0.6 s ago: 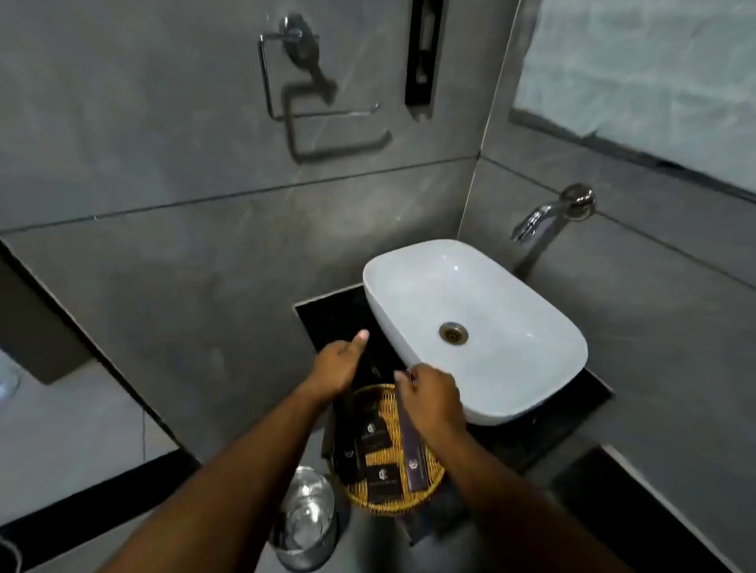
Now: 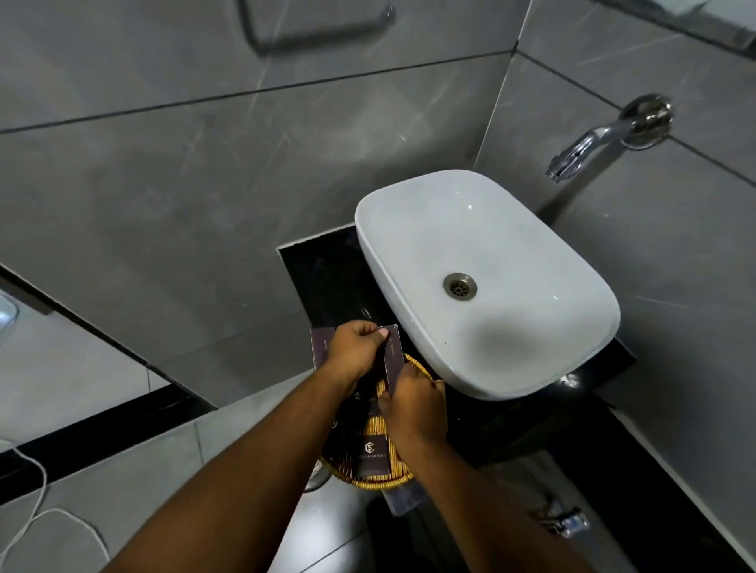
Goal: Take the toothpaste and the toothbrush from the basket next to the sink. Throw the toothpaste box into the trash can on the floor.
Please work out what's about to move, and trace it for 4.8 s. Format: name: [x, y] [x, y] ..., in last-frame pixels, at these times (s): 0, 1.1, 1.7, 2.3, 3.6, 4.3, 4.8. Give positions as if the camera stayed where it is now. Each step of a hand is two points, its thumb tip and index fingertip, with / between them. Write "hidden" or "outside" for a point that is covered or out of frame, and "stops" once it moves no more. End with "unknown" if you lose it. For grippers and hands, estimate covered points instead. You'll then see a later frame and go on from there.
long dark brown toothpaste box: [395, 376] [379, 325] [350, 354] [330, 334] [282, 324] [264, 418] [294, 455]
small red and blue toothpaste tube: hidden hidden hidden hidden [440, 351] [382, 366] [377, 364]
white toothbrush: hidden hidden hidden hidden [396, 346] [346, 367] [345, 371]
left hand: [386, 332]/[388, 338] [354, 240]/[356, 277] [370, 322]/[380, 326] [345, 364]/[359, 344] [288, 343]/[291, 336] [253, 428]/[243, 421] [246, 397]/[243, 392]
right hand: [380, 391]/[397, 375] [363, 360]/[392, 325] [398, 273]/[400, 261] [401, 330]/[391, 322] [433, 340]/[434, 341] [401, 361]/[397, 365] [392, 360]/[397, 355]

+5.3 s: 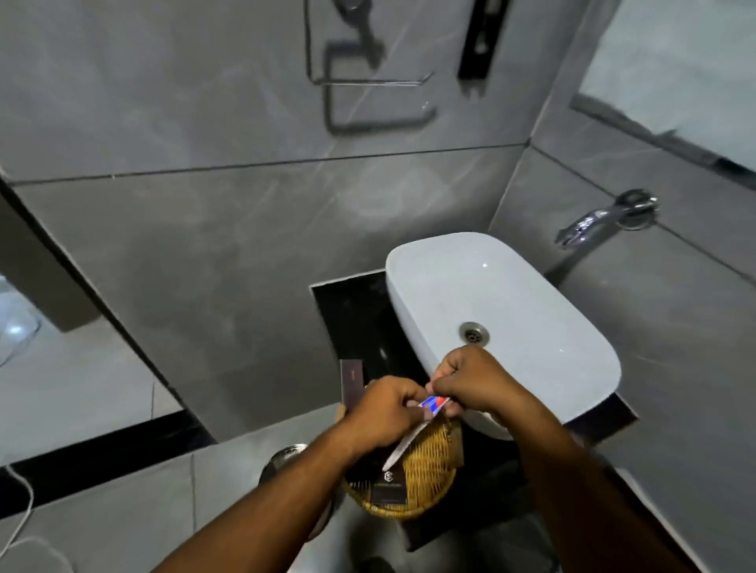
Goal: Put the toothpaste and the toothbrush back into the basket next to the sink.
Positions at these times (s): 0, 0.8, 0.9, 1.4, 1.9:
small red and blue toothpaste tube: [433, 405] [406, 427] [417, 442] [418, 462] [418, 462]
white toothbrush: [409, 438] [439, 423] [441, 438] [427, 458] [427, 458]
left hand: [432, 414]/[432, 410] [402, 443]/[403, 451] [411, 456]/[412, 463] [408, 448]/[404, 467] [386, 416]/[382, 420]
right hand: [440, 390]/[435, 393] [430, 367]/[441, 359] [425, 374]/[434, 375] [418, 391]/[416, 391] [419, 399]/[415, 394]

